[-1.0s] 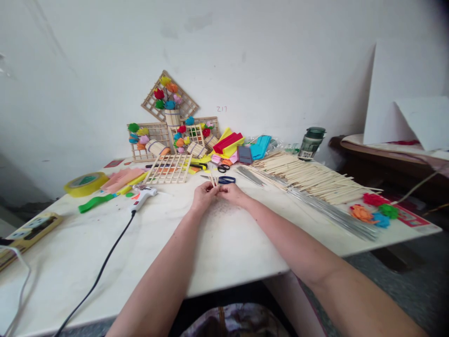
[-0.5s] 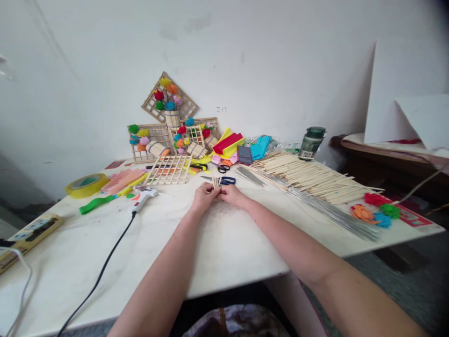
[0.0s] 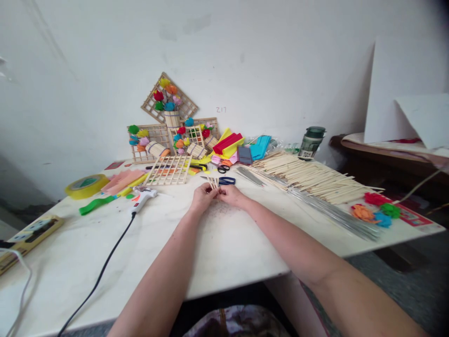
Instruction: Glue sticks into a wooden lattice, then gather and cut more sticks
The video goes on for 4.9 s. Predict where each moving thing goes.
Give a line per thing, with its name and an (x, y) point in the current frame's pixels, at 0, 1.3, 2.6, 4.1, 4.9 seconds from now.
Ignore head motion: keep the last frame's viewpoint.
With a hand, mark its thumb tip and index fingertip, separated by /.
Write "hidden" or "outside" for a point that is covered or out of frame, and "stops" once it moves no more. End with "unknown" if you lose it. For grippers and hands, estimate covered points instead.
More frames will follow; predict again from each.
bunch of short wooden sticks: (214, 183) (213, 184) (216, 185) (225, 181) (220, 187)
left hand: (220, 189)/(218, 191) (220, 189)/(218, 192) (220, 193)/(216, 196) (218, 158)/(218, 163) (225, 189)/(224, 193)
right hand: (214, 197)/(214, 197) (214, 196)/(214, 198) (216, 198)/(215, 198) (220, 190)/(221, 193) (220, 200)/(220, 202)

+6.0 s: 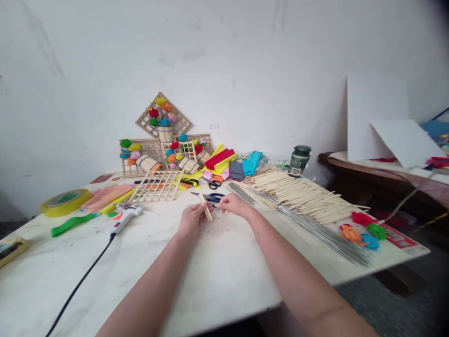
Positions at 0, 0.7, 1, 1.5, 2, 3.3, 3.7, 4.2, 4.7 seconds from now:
right hand: (215, 206)/(220, 212) (248, 200)/(249, 197) (247, 201)/(243, 198) (254, 198)/(249, 192) (239, 199)/(240, 198) (235, 198)/(233, 198) (233, 195)/(231, 190) (211, 207)/(205, 205) (206, 218)/(204, 219)

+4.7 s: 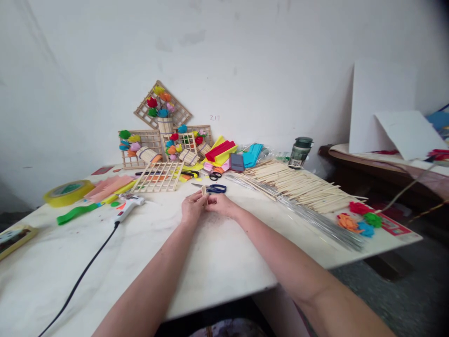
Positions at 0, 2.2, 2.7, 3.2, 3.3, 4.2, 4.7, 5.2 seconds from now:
bunch of short wooden sticks: (204, 194) (235, 179) hidden hidden hidden hidden hidden hidden
left hand: (208, 195)/(208, 194) (216, 198)/(217, 203) (217, 199)/(218, 204) (217, 199)/(219, 204) (217, 200)/(219, 204) (217, 199)/(219, 205) (213, 198)/(216, 202) (212, 199)/(215, 202)
right hand: (207, 208)/(205, 208) (236, 184)/(235, 188) (242, 181)/(243, 179) (241, 179)/(241, 178) (240, 179)/(240, 177) (231, 176)/(234, 176) (218, 191)/(218, 189) (211, 188)/(213, 185)

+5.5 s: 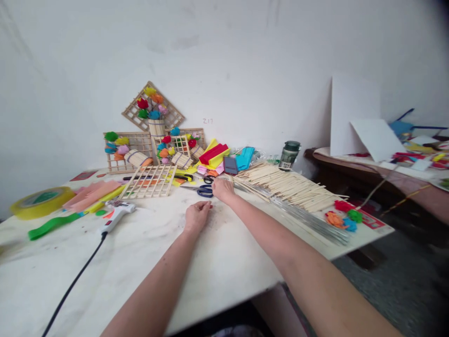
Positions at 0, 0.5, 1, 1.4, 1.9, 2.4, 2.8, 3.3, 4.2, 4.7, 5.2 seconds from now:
long wooden stick: hidden hidden hidden hidden (255, 167) (223, 185) (219, 182) (230, 184) stops
left hand: (210, 203)/(211, 205) (215, 207)/(214, 209) (218, 206)/(218, 207) (219, 206)/(219, 207) (219, 205)/(219, 207) (214, 194)/(213, 192) (223, 198)/(221, 197) (227, 199)/(227, 204) stops
right hand: (214, 184)/(215, 183) (254, 176)/(251, 176) (259, 183)/(255, 181) (255, 182)/(252, 183) (257, 176)/(254, 176) (223, 167)/(222, 167) (217, 178)/(217, 180) (232, 183)/(233, 187) (318, 189)/(317, 191) (318, 191)/(312, 193) (315, 200)/(310, 202)

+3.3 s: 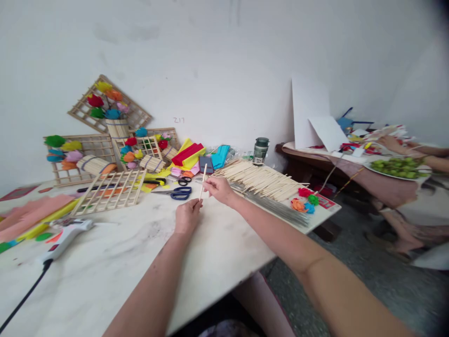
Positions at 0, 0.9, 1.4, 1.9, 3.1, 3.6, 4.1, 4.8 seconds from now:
long wooden stick: hidden hidden hidden hidden hidden (212, 185) (199, 184) (202, 184)
right hand: (205, 183)/(206, 187) (285, 181)/(284, 182) (285, 183)/(281, 185) (282, 191)/(279, 193) (262, 181)/(260, 183) (213, 166)/(215, 167) (196, 180)/(197, 179) (201, 185)/(202, 189)

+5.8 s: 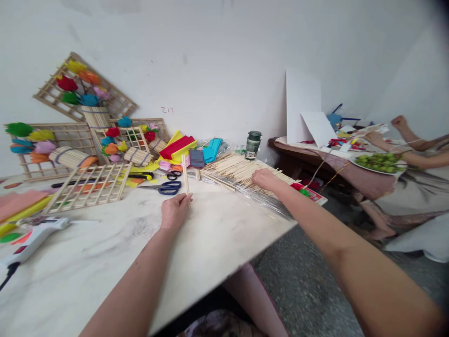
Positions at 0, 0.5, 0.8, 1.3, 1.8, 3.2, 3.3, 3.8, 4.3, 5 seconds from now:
long wooden stick: hidden (237, 166) (199, 180) (188, 179) (189, 178) (191, 176) (191, 177) (192, 177) (192, 177) hidden
long wooden stick: hidden hidden hidden hidden hidden hidden hidden (239, 167) (197, 182) (193, 177)
right hand: (257, 180)/(257, 182) (238, 162)/(236, 162) (197, 174)/(199, 174) (185, 180)/(187, 179) (183, 181)/(188, 185) (251, 182)/(251, 183) (250, 182)/(251, 184) (240, 157)/(238, 157) (200, 163)/(202, 161) (192, 165)/(191, 156)

